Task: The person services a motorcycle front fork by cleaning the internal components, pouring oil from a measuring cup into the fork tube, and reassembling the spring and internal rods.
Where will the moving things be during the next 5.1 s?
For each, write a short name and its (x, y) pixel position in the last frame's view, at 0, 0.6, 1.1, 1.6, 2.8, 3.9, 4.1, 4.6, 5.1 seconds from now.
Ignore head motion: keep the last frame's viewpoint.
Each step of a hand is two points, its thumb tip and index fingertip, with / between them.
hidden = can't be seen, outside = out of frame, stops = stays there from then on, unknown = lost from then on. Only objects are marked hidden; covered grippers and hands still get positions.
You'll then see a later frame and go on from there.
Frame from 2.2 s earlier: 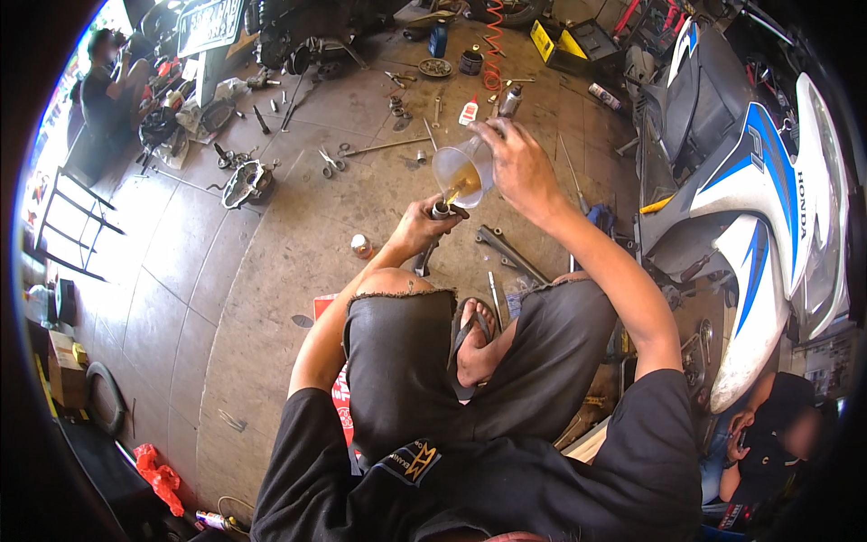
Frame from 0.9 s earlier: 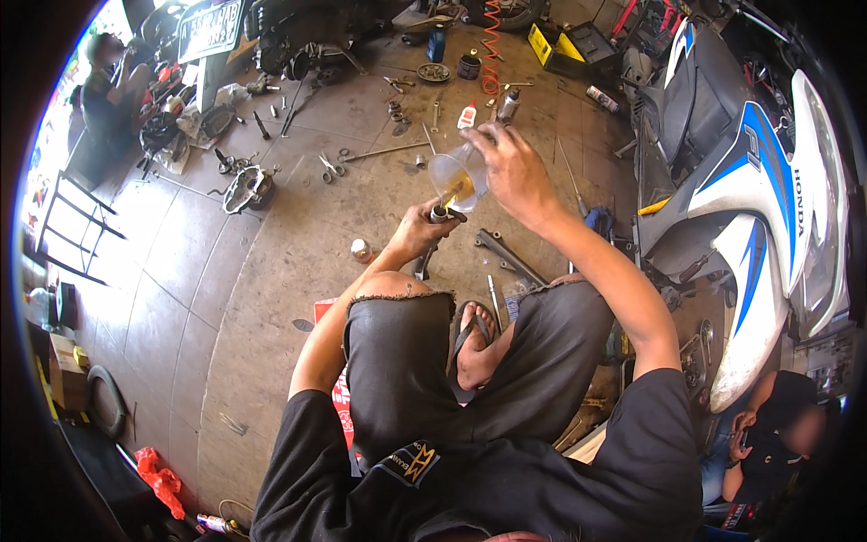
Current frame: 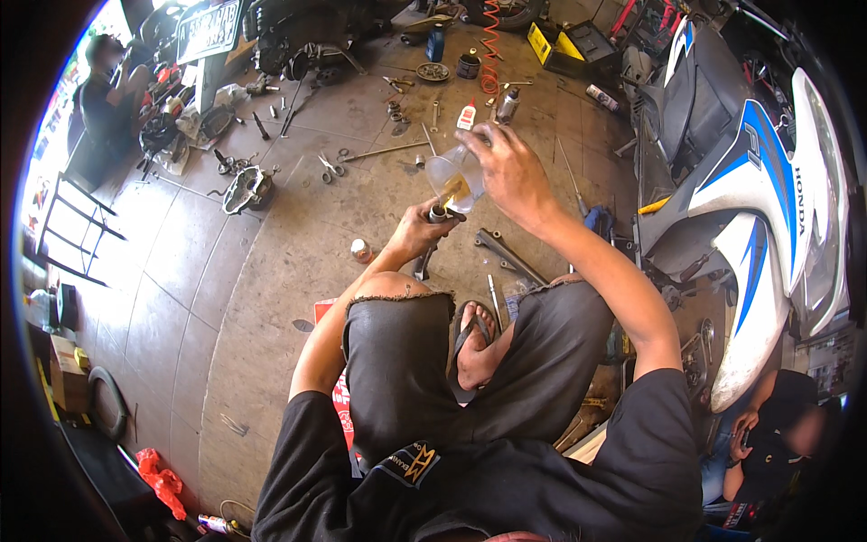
left hand: (459, 222)/(459, 215) (459, 221)/(456, 215) (460, 222)/(458, 217) (461, 221)/(462, 210) (462, 221)/(461, 182) (464, 221)/(461, 201) (461, 222)/(458, 203) (460, 224)/(455, 192) (457, 222)/(457, 203)
right hand: (486, 155)/(464, 132) (483, 159)/(459, 135) (479, 161)/(458, 135) (476, 162)/(457, 135) (491, 159)/(448, 133) (477, 163)/(440, 140) (474, 165)/(437, 142) stops

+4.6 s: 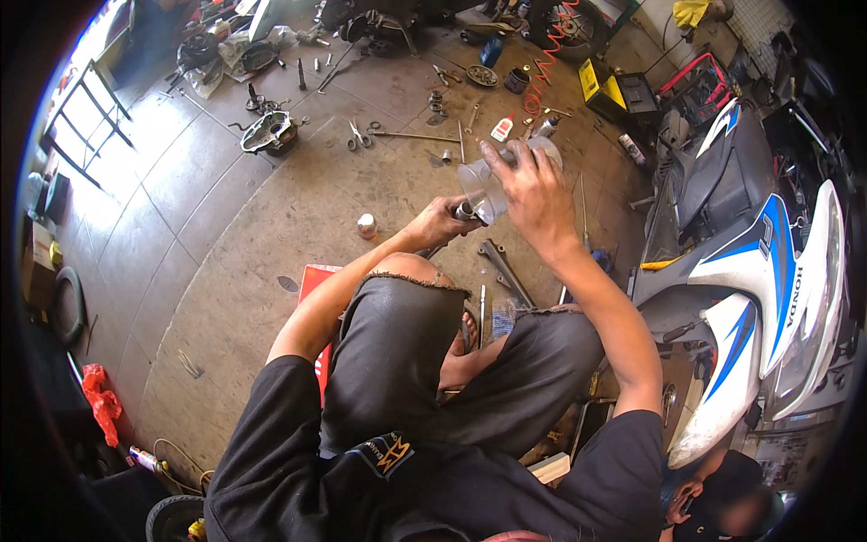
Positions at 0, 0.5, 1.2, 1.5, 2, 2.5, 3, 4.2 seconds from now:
fork leg with chrome inner tube: (452, 221) (451, 221) (453, 221) (453, 221) (452, 220) (451, 222) (448, 220) (444, 242)
left hand: (480, 228)/(483, 196) (478, 225)/(481, 208) (478, 225)/(478, 215) (479, 224)/(474, 219) (477, 225)/(476, 214) (476, 226)/(478, 209) (474, 224)/(482, 198) (460, 251)/(454, 233)
right hand: (515, 179)/(488, 144) (512, 179)/(489, 147) (504, 180)/(487, 148) (502, 179)/(486, 149) (502, 180)/(485, 149) (503, 181)/(485, 150) (546, 176)/(530, 150) (488, 224)/(499, 207)

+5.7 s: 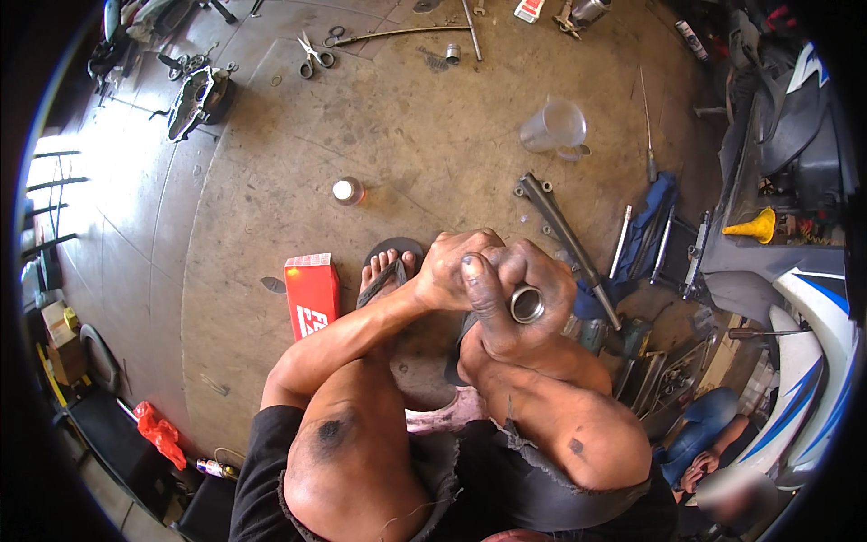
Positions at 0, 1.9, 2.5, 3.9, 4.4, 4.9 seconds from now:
fork leg with chrome inner tube: (496, 282) (501, 306) (492, 301) (472, 292) (498, 302) (485, 318)
left hand: (503, 274)/(494, 257) (498, 309)/(495, 281) (494, 303)/(494, 274) (478, 298)/(484, 272) (497, 303)/(493, 278) (492, 328)/(494, 289)
right hand: (466, 264)/(500, 299) (471, 327)/(525, 354) (459, 316)/(505, 334) (443, 293)/(476, 306) (470, 299)/(510, 327) (479, 395)/(526, 406)

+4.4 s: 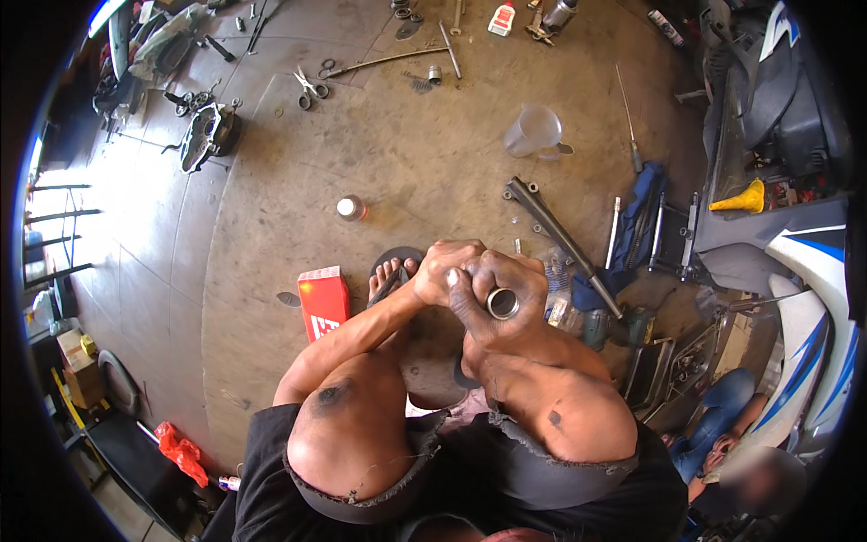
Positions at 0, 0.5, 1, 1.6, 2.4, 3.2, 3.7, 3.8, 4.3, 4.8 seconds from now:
fork leg with chrome inner tube: (480, 285) (469, 299) (477, 296) (470, 288) (465, 278) (479, 297) (478, 295) (483, 293) (486, 274) (476, 273)
left hand: (485, 291)/(480, 270) (484, 315)/(483, 280) (483, 302)/(471, 277) (481, 291)/(469, 270) (478, 287)/(476, 263) (490, 305)/(483, 269) (485, 302)/(480, 272) (486, 298)/(480, 269) (494, 303)/(495, 270) (484, 293)/(484, 261)
right hand: (447, 276)/(482, 296) (458, 353)/(497, 359) (450, 333)/(488, 331) (442, 307)/(470, 303) (441, 278)/(469, 284) (467, 346)/(499, 352) (469, 348)/(502, 341) (459, 330)/(491, 324) (454, 300)/(477, 297) (455, 295)/(470, 283)

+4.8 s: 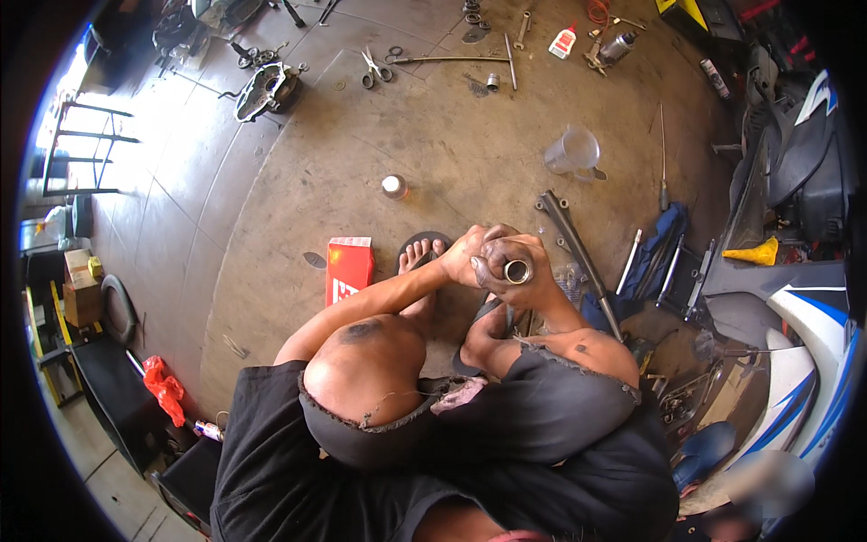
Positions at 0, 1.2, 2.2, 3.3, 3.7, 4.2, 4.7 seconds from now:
fork leg with chrome inner tube: (503, 264) (506, 278) (502, 273) (494, 265) (496, 266) (510, 279) (479, 235)
left hand: (505, 285)/(511, 257) (501, 292)/(500, 262) (504, 287)/(510, 262) (492, 281)/(496, 263) (503, 278)/(503, 257) (509, 283)/(509, 262) (495, 244)/(497, 222)
right hand: (482, 278)/(498, 270) (490, 319)/(524, 317) (477, 293)/(505, 287) (473, 276)/(485, 264) (480, 251)/(502, 266) (500, 273)/(525, 290) (452, 303)/(479, 266)

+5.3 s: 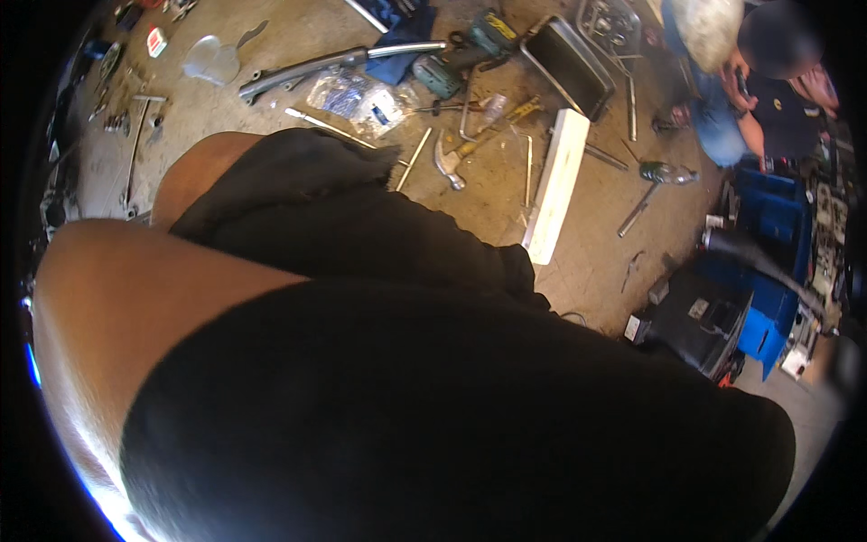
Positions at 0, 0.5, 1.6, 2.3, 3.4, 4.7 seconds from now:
fork leg with chrome inner tube: (192, 216) (225, 224) (164, 192) (184, 184) (200, 187) (167, 185)
left hand: (224, 176)/(217, 171) (212, 171)/(208, 170) (215, 174)/(201, 163) (220, 173)/(206, 173) (242, 179)/(228, 172) (221, 172)/(215, 156)
right hand: (88, 354)/(71, 322) (64, 278)/(63, 238) (135, 250)/(124, 206) (153, 221)/(153, 203) (164, 223)/(160, 205) (120, 226)/(115, 200)

